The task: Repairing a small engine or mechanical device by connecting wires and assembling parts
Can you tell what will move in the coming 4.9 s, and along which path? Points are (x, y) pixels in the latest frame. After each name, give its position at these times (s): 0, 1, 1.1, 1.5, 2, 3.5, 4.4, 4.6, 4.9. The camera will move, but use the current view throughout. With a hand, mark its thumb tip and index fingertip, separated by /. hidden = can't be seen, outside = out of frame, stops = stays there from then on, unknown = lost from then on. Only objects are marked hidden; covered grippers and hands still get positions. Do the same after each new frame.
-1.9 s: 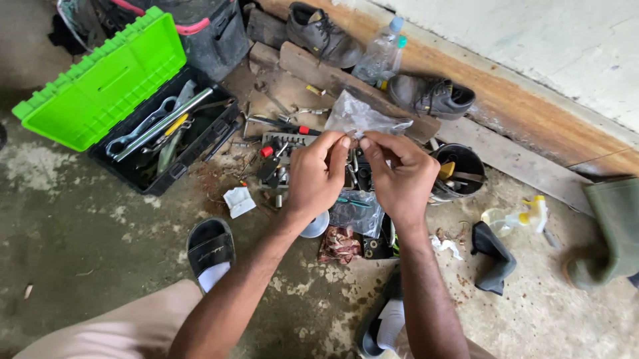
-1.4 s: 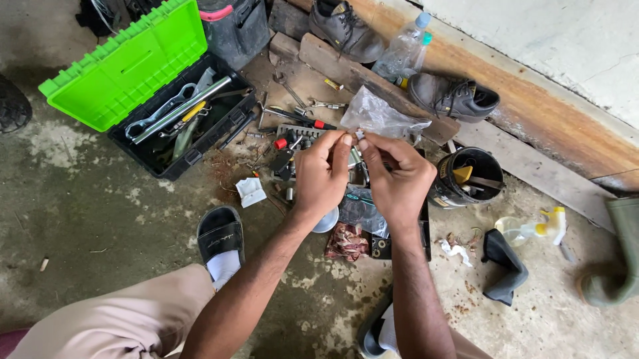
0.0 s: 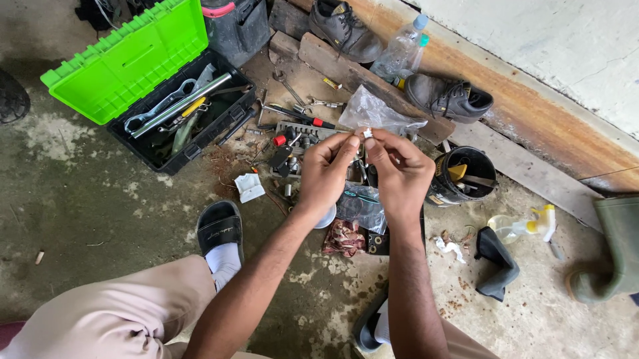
small metal washer: (359, 136) (352, 140) (355, 140) (352, 138) (354, 138) (357, 142) (360, 157) (362, 160) (365, 154)
small white scrap of paper: (367, 133) (362, 140) (366, 139) (358, 142) (361, 139) (373, 143) (368, 155) (368, 156) (374, 141)
left hand: (357, 141)/(367, 140) (347, 143)/(351, 145) (350, 143)/(353, 146) (348, 137)/(352, 141) (347, 140)/(353, 143) (351, 143)/(357, 150) (354, 156)/(357, 163) (357, 159)/(360, 168) (360, 158)/(361, 154)
right hand: (365, 140)/(370, 131) (362, 146)/(366, 142) (367, 145)/(370, 142) (358, 145)/(362, 144) (362, 144)/(365, 141) (372, 147)/(372, 145) (372, 154)/(368, 153) (370, 155)/(368, 153) (379, 147)/(374, 149)

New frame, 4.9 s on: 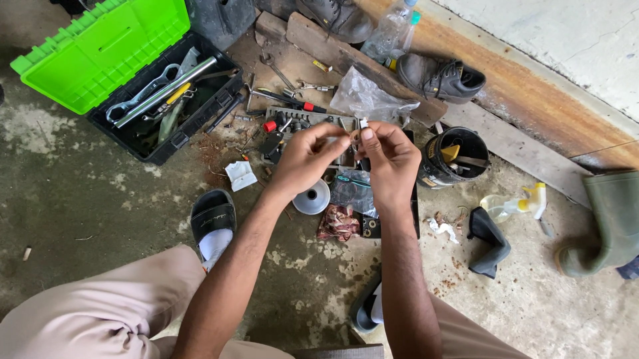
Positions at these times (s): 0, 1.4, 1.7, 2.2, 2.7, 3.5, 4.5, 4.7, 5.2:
small metal washer: (354, 137) (338, 130) (335, 128) (336, 129) (339, 140) (327, 142) (328, 143) (330, 144) (334, 143)
small white scrap of paper: (363, 124) (345, 132) (341, 131) (343, 131) (345, 131) (333, 141) (336, 138) stops
left hand: (349, 141)/(351, 138) (330, 131)/(336, 135) (327, 130)/(333, 134) (329, 133)/(335, 138) (339, 153)/(340, 150) (320, 145)/(328, 153) (320, 138)/(327, 147) (323, 141)/(328, 150) (327, 140)/(334, 148)
right hand: (368, 129)/(363, 132) (352, 135)/(350, 138) (345, 135)/(344, 140) (347, 134)/(344, 137) (350, 136)/(344, 138) (336, 137)/(333, 137) (345, 139)/(341, 139) (343, 141)/(340, 143) (346, 139)/(341, 144)

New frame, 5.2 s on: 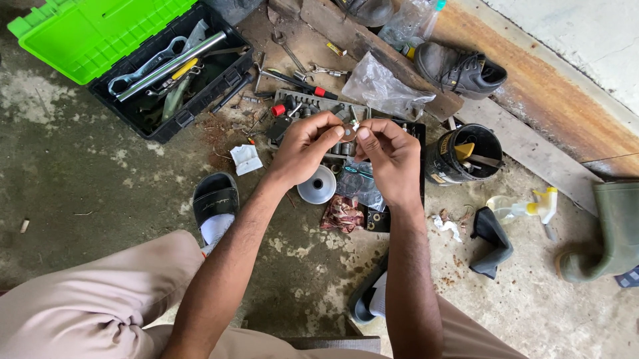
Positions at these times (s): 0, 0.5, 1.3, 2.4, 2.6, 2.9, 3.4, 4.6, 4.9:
small metal washer: (348, 133) (353, 128) (351, 126) (351, 137) (354, 131) (354, 126) (351, 124) (341, 143) (342, 162)
left hand: (342, 129)/(348, 138) (353, 134)/(352, 142) (345, 126)/(349, 135) (345, 135)/(347, 148) (351, 129)/(351, 141) (347, 121)/(351, 132) (344, 120)/(352, 129) (337, 139)/(338, 144) (340, 159)/(339, 160)
right hand: (361, 129)/(356, 134) (367, 125)/(361, 132) (364, 132)/(363, 133) (362, 141)/(358, 143) (365, 138)/(363, 139) (364, 133)/(361, 136) (352, 135)/(350, 139) (321, 191)/(320, 188) (308, 217)/(306, 218)

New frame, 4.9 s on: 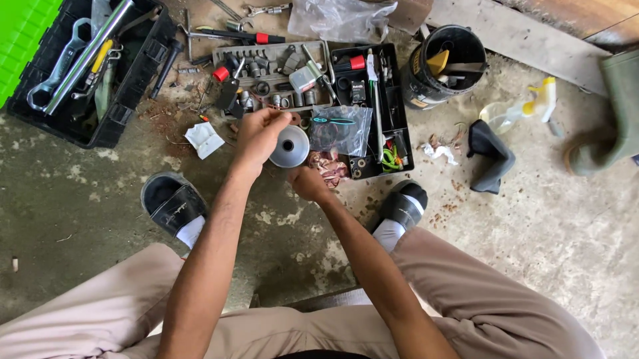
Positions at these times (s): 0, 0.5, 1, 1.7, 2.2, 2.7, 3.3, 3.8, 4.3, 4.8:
small metal washer: (295, 118) (307, 128) (331, 154) (338, 152) (321, 156) (311, 156) (317, 144) (325, 132) (328, 130) (325, 113)
reddish-brown patterned rag: (327, 169) (327, 169) (327, 169) (327, 169) (327, 169) (321, 170) (322, 157) (329, 140) (333, 143) (347, 127)
left hand: (291, 114)/(291, 115) (303, 126)/(302, 126) (317, 147)/(327, 145) (332, 149)/(330, 143) (321, 158)/(321, 153) (308, 157)/(307, 153) (318, 147)/(318, 140) (323, 132)/(322, 127) (326, 130)/(324, 125) (319, 111)/(316, 106)
right hand: (291, 181)/(289, 183) (313, 130)/(309, 133) (366, 162)/(366, 166) (347, 150)/(345, 150) (321, 160)/(322, 153) (327, 174)/(328, 168) (321, 142)/(321, 141) (335, 124)/(342, 124) (327, 126)/(326, 123) (365, 105)/(354, 99)

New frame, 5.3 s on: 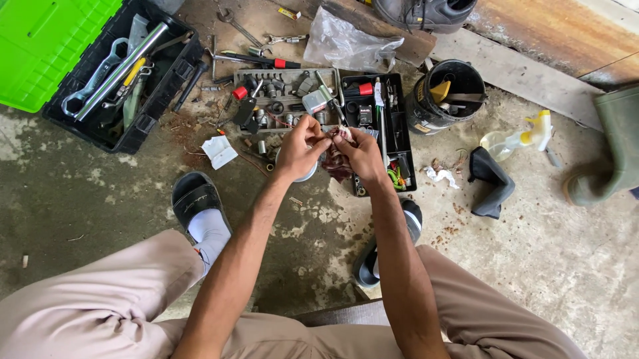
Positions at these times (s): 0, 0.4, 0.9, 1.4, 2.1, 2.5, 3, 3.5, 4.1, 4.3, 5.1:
small metal washer: (330, 136) (325, 130) (329, 136) (329, 128) (309, 123) hidden hidden hidden hidden hidden (350, 121)
reddish-brown patterned rag: (338, 155) (342, 148) (334, 157) (334, 152) (318, 142) (329, 144) (361, 147) (407, 158) (385, 153) (387, 146) (349, 149)
left hand: (328, 141)/(319, 133) (320, 131)/(306, 124) (325, 137)/(327, 131) (326, 129)/(325, 125) (308, 126)/(308, 121) (319, 127)/(318, 121) (359, 133)/(357, 131) (386, 138)/(387, 135) (383, 134)/(384, 131) (382, 124)/(381, 120) (343, 123)/(347, 117)
right hand: (328, 136)/(329, 133) (354, 124)/(346, 126) (320, 144)/(324, 137) (329, 127)/(332, 125) (306, 121)/(310, 117) (324, 127)/(326, 121) (360, 121)/(362, 119) (430, 131)/(396, 136) (399, 136)/(398, 124) (410, 127)/(400, 119) (347, 126)/(349, 121)

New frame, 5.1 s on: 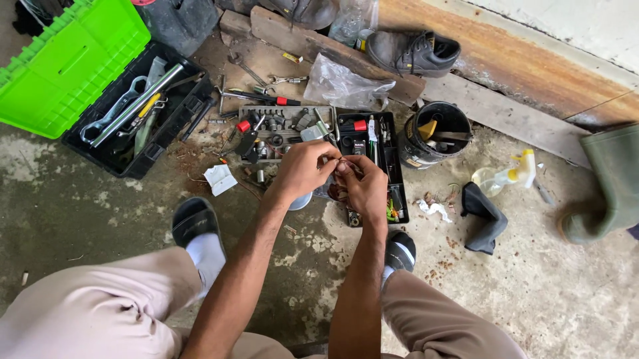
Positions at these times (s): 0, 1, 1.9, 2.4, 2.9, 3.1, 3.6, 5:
small metal washer: (341, 159) (319, 141) (305, 129) (322, 148) (335, 139) (345, 138) hidden hidden
reddish-brown patterned rag: (340, 184) (318, 171) (308, 163) (325, 174) (346, 187) (359, 182) (365, 182) (353, 193)
left hand: (335, 160)/(339, 155) (315, 145)/(315, 139) (300, 130)/(300, 125) (320, 151)/(321, 152) (331, 136)/(333, 137) (342, 141)/(342, 139) (366, 157)/(369, 157) (351, 170)/(355, 168)
right hand: (339, 163)/(341, 159) (331, 144)/(326, 144) (315, 131)/(310, 129) (322, 150)/(319, 148) (354, 160)/(350, 159) (381, 160)/(370, 153) (381, 154)/(373, 154) (371, 159)/(358, 178)

